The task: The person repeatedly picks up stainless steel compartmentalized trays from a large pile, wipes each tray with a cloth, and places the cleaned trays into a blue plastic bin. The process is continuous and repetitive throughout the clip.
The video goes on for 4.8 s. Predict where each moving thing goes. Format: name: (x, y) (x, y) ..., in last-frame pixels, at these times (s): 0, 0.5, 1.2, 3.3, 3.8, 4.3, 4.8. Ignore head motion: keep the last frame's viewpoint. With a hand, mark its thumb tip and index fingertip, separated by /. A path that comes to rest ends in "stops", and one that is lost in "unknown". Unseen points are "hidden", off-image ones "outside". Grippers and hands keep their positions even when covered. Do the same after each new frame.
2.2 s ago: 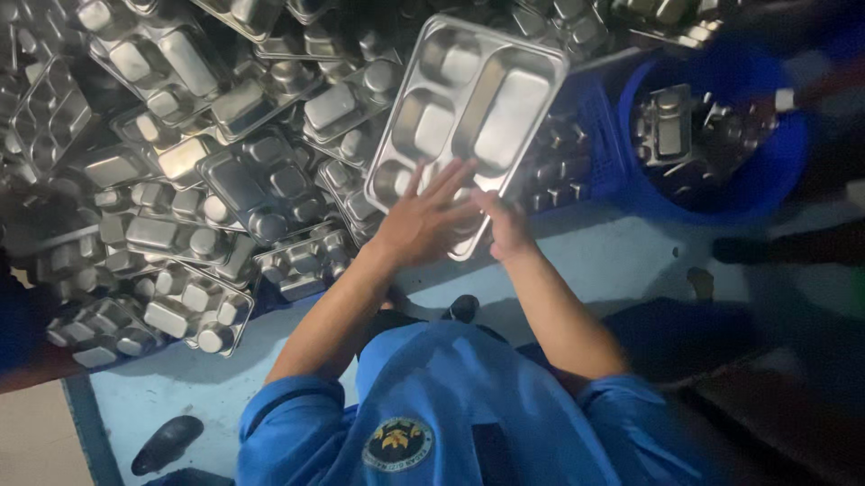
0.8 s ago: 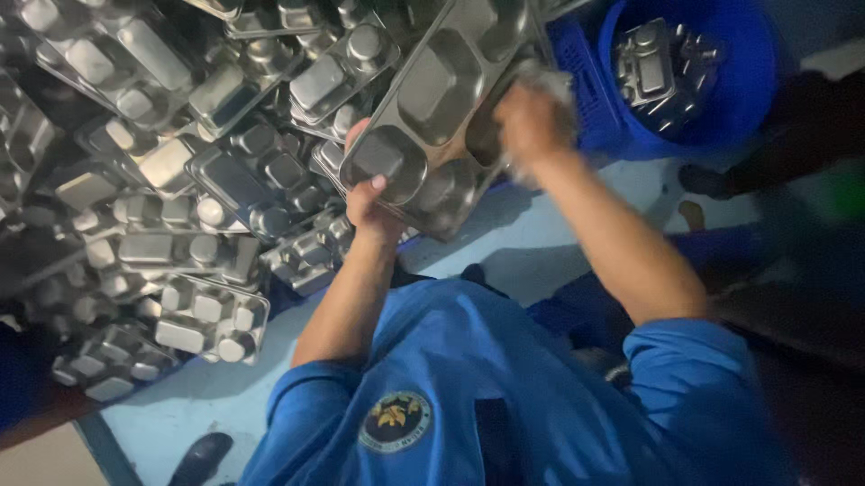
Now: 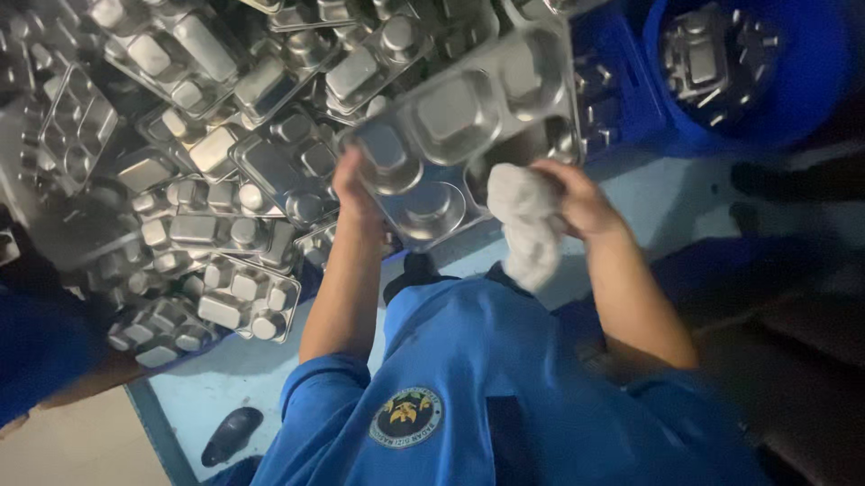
steel five-compartment tray: (462, 135) (464, 98) (468, 108) (708, 444) outside outside outside
light grey wiping cloth: (527, 219) (629, 166) (499, 138) (736, 485) outside outside outside
left hand: (356, 150)/(384, 119) (310, 146)/(348, 108) (346, 144)/(380, 111) (720, 278)/(755, 269) outside outside outside
right hand: (544, 193)/(532, 167) (711, 143)/(688, 109) (467, 153)/(501, 109) outside outside outside outside

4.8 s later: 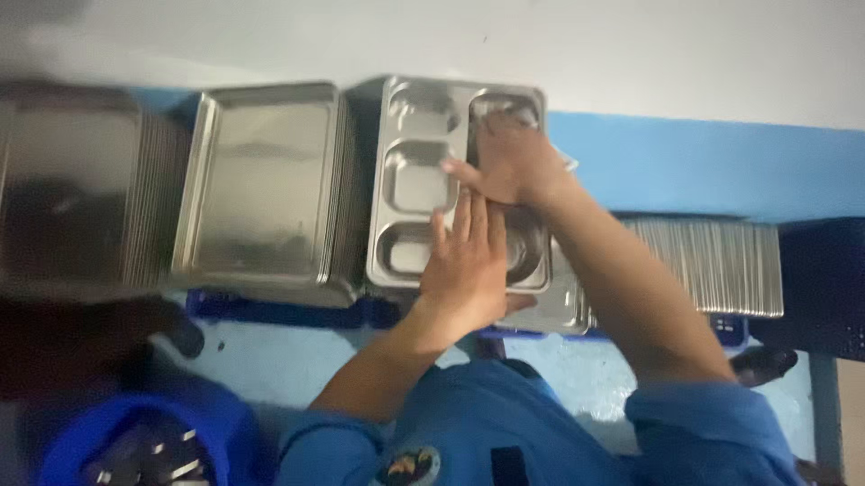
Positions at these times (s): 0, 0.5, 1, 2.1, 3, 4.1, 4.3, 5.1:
light grey wiping cloth: (511, 121) (513, 150) (458, 112) (149, 408) outside outside outside outside
left hand: (531, 301)/(490, 202) (523, 302)/(488, 195) (480, 276)/(449, 179) (131, 463)/outside outside outside outside outside
right hand: (441, 178)/(480, 144) (445, 188)/(479, 165) (404, 161)/(444, 140) (182, 375)/(102, 371) outside outside outside outside

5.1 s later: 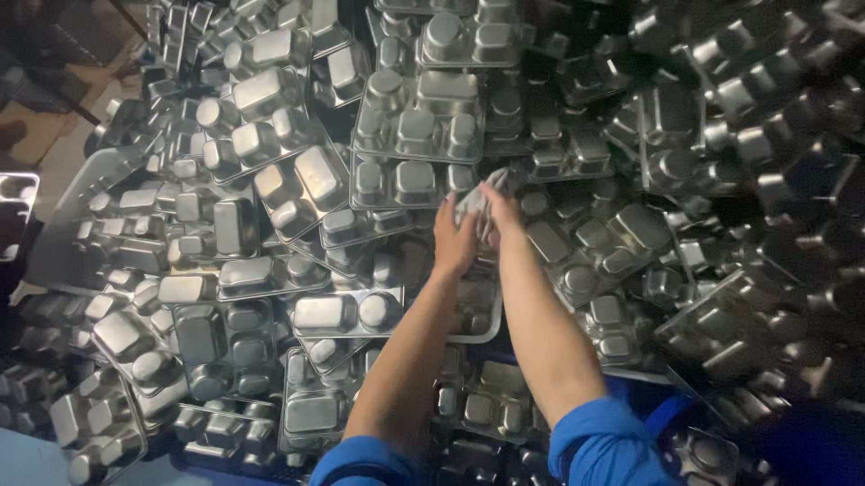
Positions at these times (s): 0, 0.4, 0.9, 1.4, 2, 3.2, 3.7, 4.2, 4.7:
light grey wiping cloth: (482, 203) (469, 155) (469, 165) (551, 326) (568, 388) outside outside outside outside
steel five-compartment tray: (419, 116) (423, 87) (434, 81) (488, 242) (488, 480) outside outside outside outside
left hand: (472, 216)/(451, 197) (456, 184)/(429, 169) (436, 178)/(423, 168) (370, 256)/(419, 241) (435, 443)/(466, 399) outside/(513, 449) (451, 467)/(491, 449) (493, 484)/(535, 485) outside
right hand: (484, 188)/(483, 189) (489, 117)/(481, 123) (505, 129)/(489, 129) (579, 281)/(568, 266) (532, 462)/(525, 398) outside outside outside outside

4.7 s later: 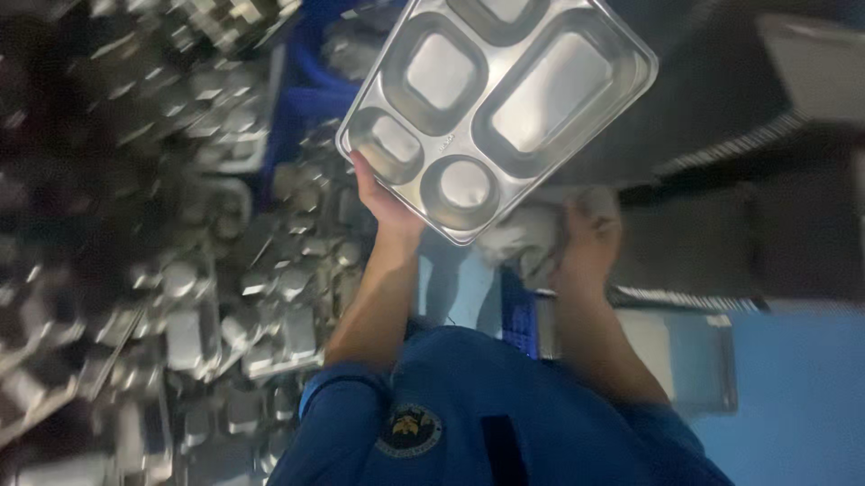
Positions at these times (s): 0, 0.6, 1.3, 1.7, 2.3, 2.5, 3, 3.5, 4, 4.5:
light grey wiping cloth: (534, 240) (637, 197) (572, 245) (410, 227) (291, 192) (212, 169) (118, 183) (209, 154) (365, 10) (369, 94)
steel five-compartment tray: (493, 94) (714, 81) (842, 184) hidden hidden hidden hidden hidden hidden hidden
steel five-compartment tray: outside outside outside outside outside outside outside outside (274, 137) (343, 124)
left hand: (351, 156)/(382, 120) (612, 82)/(574, 56) (564, 224)/(566, 219) (448, 223)/(434, 196) (225, 217)/(209, 213) (187, 232)/(170, 231) (170, 260)/(160, 254) (148, 306)/(126, 281) (312, 255)/(297, 227) (332, 209)/(330, 191)
right hand: (566, 200)/(579, 192) (716, 165)/(722, 153) (597, 225)/(595, 204) (454, 207)/(434, 210) (282, 151)/(269, 165) (211, 115)/(191, 143) (69, 131)/(65, 147) (166, 122)/(140, 118) (363, 3)/(347, 9) (386, 139)/(368, 87)

